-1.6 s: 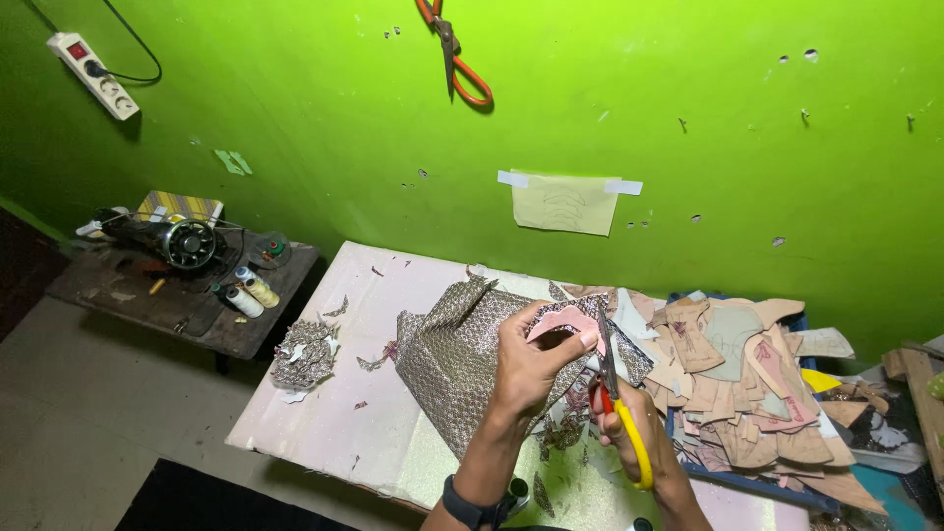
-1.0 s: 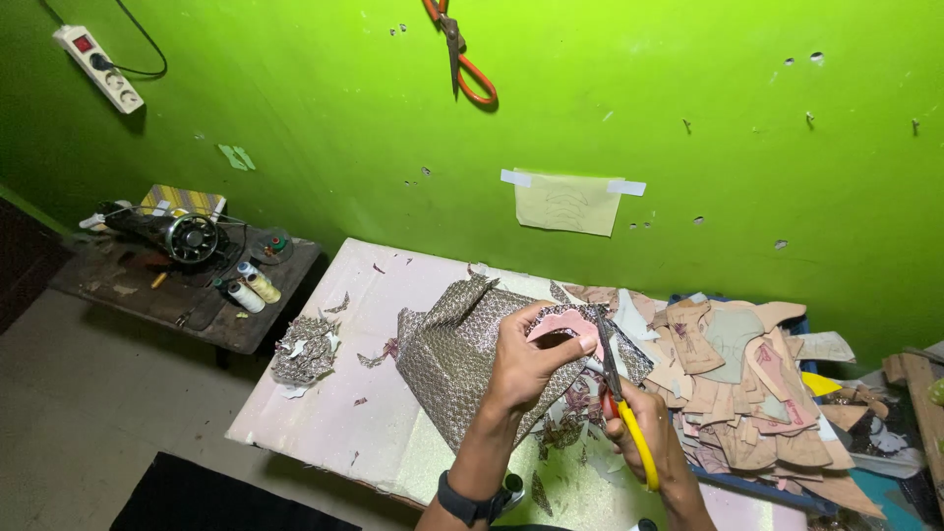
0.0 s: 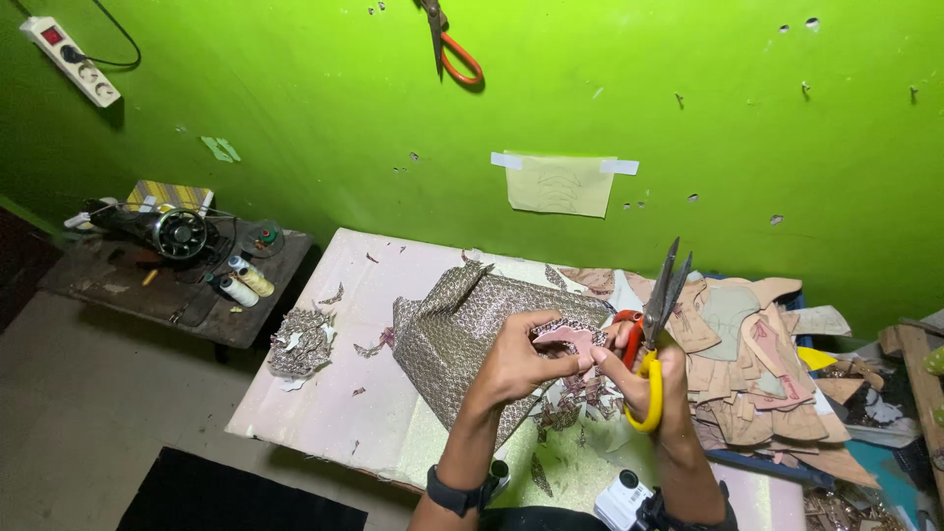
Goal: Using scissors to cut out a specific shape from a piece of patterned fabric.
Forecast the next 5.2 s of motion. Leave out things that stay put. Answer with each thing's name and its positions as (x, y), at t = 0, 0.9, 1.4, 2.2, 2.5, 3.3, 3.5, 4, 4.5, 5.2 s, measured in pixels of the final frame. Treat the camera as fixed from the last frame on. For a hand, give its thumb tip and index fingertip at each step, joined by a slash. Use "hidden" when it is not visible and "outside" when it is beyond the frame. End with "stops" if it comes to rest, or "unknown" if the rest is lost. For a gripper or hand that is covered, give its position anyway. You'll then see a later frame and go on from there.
red and yellow handled scissors: (651, 336) (608, 374) (602, 377) (604, 377) (604, 377) (604, 377) (603, 377) (607, 378) (608, 375) (607, 370)
pink paper template: (571, 338) (563, 305) (566, 311) (566, 311) (566, 311) (566, 310) (565, 310) (566, 314) (576, 318) (580, 317)
small patterned fabric cutout: (571, 329) (571, 298) (574, 303) (573, 304) (573, 304) (572, 301) (571, 301) (566, 305) (571, 308) (575, 308)
left hand: (584, 360)/(571, 351) (565, 316)/(562, 304) (568, 324)/(567, 317) (569, 324)/(568, 313) (569, 325)/(568, 314) (569, 322)/(567, 311) (568, 324)/(567, 314) (569, 329)/(569, 316) (577, 332)/(578, 321) (581, 329)/(584, 317)
right hand: (597, 355)/(618, 346) (610, 404)/(601, 406) (610, 407)/(596, 409) (619, 412)/(596, 413) (627, 411)/(595, 412) (617, 411)/(596, 411) (619, 414)/(596, 411) (616, 419)/(609, 409) (614, 417)/(603, 404) (615, 411)/(590, 397)

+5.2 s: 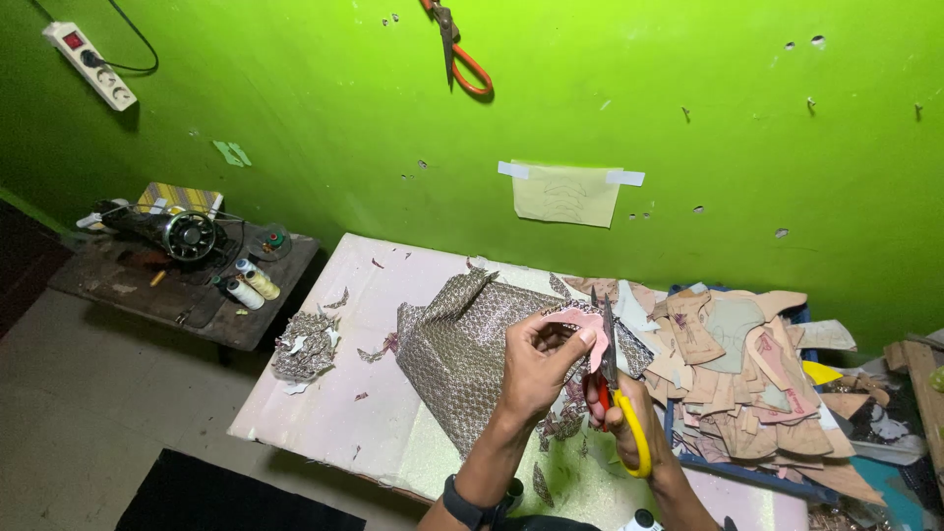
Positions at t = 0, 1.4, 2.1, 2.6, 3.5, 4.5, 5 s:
red and yellow handled scissors: (612, 376) (668, 348) (607, 383) stops
pink paper template: (587, 322) (590, 341) (569, 326) (573, 327) (570, 337) (576, 346) (584, 342)
small patterned fabric cutout: (583, 313) (581, 337) (570, 317) (573, 319) (564, 333) (568, 338) (575, 334)
left hand: (588, 334)/(592, 322) (595, 351)/(593, 343) (569, 328)/(568, 331) (573, 328)/(575, 326) (569, 339)/(570, 335) (576, 349)/(571, 345) (585, 347)/(577, 344)
right hand: (620, 417)/(594, 403) (608, 359)/(627, 356) (613, 412)/(599, 420) (614, 408)/(594, 419) (614, 422)/(613, 427) (609, 425)/(609, 419) (613, 419)/(596, 414)

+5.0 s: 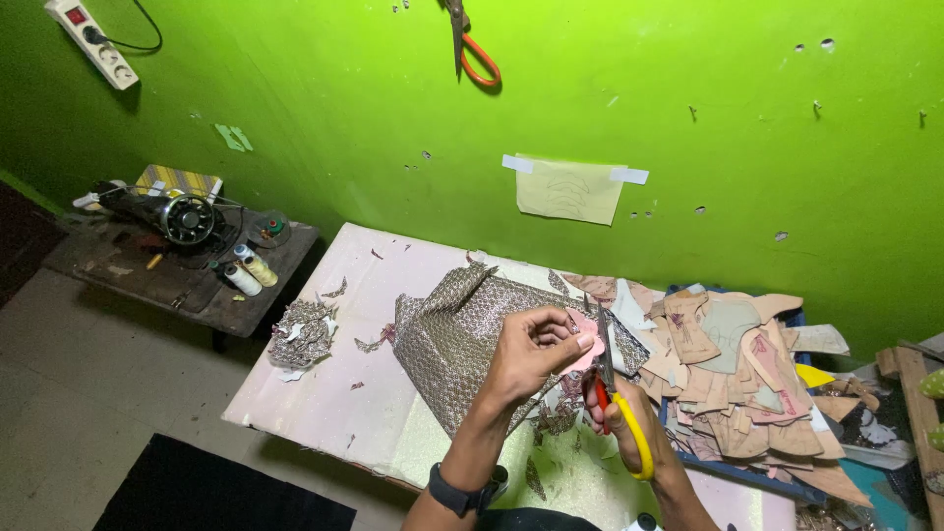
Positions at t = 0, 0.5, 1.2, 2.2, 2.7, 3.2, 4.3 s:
red and yellow handled scissors: (609, 379) (607, 377) (649, 347) (612, 385) stops
pink paper template: (587, 335) (585, 335) (586, 367) (571, 337) (572, 342) (571, 346) (584, 358)
small patterned fabric cutout: (578, 327) (576, 328) (584, 355) (569, 327) (569, 332) (568, 337) (579, 353)
left hand: (588, 340)/(580, 337) (583, 339)/(578, 335) (584, 370)/(581, 362) (568, 331)/(567, 324) (572, 336)/(570, 333) (570, 339)/(568, 335) (582, 351)/(580, 347)
right hand: (614, 412)/(595, 408) (611, 408)/(595, 410) (597, 370)/(614, 365) (601, 409)/(600, 411) (603, 411)/(600, 420) (605, 415)/(604, 421) (609, 422)/(600, 412)

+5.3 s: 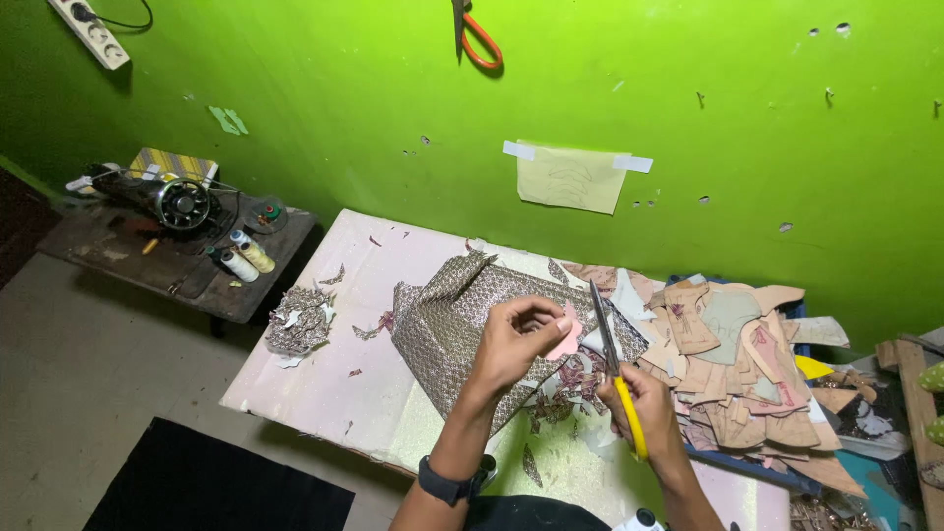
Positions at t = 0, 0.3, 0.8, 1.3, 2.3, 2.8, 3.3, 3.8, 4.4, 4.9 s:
red and yellow handled scissors: (615, 367) (603, 363) (582, 432) (586, 420) (567, 417) stops
pink paper template: (568, 336) (526, 334) (477, 383) (440, 386) (263, 454) hidden hidden hidden hidden hidden
small patterned fabric cutout: (562, 332) (520, 336) (474, 390) (443, 398) (302, 454) (306, 376) (304, 348) (299, 331) (296, 311) (306, 306)
left hand: (566, 326)/(568, 320) (517, 324)/(511, 321) (467, 374)/(461, 365) (431, 382)/(428, 377) (243, 443)/(240, 412) (219, 384)/(235, 384) (238, 336)/(260, 338) (249, 318)/(256, 318) (265, 297)/(267, 298) (248, 298)/(250, 293)
right hand: (595, 384)/(604, 394) (608, 394)/(626, 377) (587, 460)/(603, 442) (577, 438)/(594, 434) (282, 453)/(284, 443) (273, 381)/(275, 386) (276, 342)/(278, 349) (276, 320)/(279, 327) (264, 289)/(269, 293) (287, 306)/(307, 305)

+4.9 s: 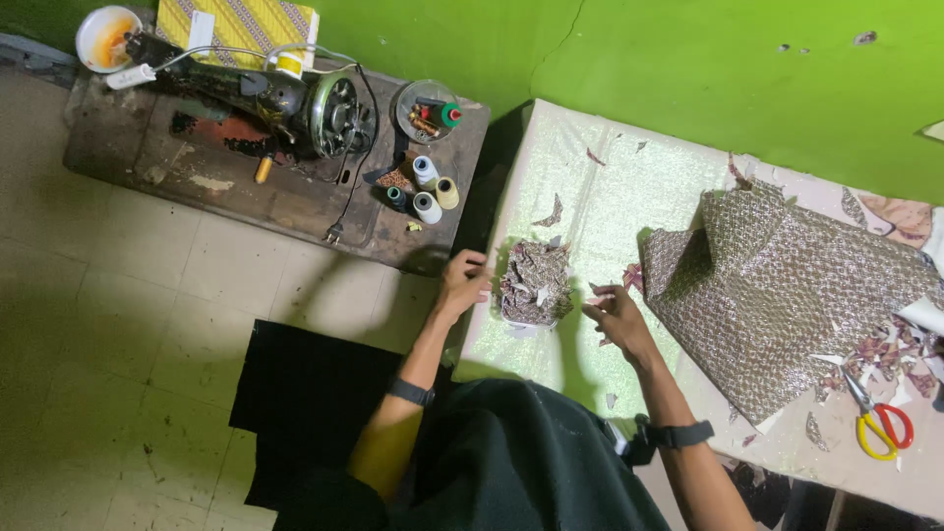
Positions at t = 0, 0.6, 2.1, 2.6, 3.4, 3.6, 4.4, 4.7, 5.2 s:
pink paper template: hidden (593, 337) outside outside (841, 396) (821, 375) outside outside outside
large patterned fabric sheet: (774, 288) (774, 288) (774, 288) (774, 288) (774, 288) (776, 288) (853, 298) (878, 293) (928, 303)
left hand: (489, 275)/(481, 263) (578, 332)/(576, 329) outside outside (753, 382)/(731, 376) (752, 377)/(736, 368) (845, 352)/(805, 345) (843, 326)/(830, 322) (926, 322)/(897, 303)
right hand: (585, 306)/(595, 294) (600, 341)/(602, 331) outside outside (856, 408)/(849, 404) (836, 386)/(829, 380) outside outside outside

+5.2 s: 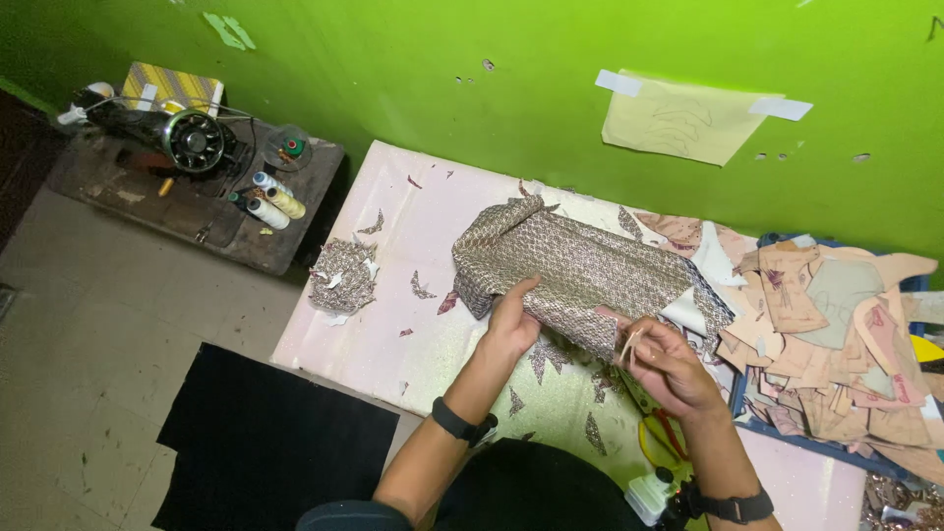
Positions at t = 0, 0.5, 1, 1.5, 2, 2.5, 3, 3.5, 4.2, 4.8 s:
pink paper template: (630, 347) (594, 300) (614, 308) (607, 329) (628, 324) (624, 337) (678, 326) (642, 341) (660, 355) (635, 347)
large patterned fabric sheet: (575, 273) (566, 269) (576, 274) (579, 276) (582, 283) (583, 284) (575, 265) (600, 283) stops
left hand: (534, 278)/(541, 271) (514, 275)/(546, 279) (553, 302)/(594, 313) (579, 313)/(620, 322) (583, 320)/(609, 331) (590, 334)/(587, 333) (490, 296)/(488, 288) (529, 293)/(551, 297) (610, 339)/(623, 345) (605, 348)/(601, 354)
right hand: (639, 343)/(632, 340) (608, 315)/(603, 306) (629, 324)/(624, 317) (626, 342)/(622, 335) (650, 341)/(646, 335) (645, 350)/(639, 340) (696, 340)/(691, 336) (658, 353)/(655, 349) (681, 370)/(680, 365) (655, 368)/(659, 352)

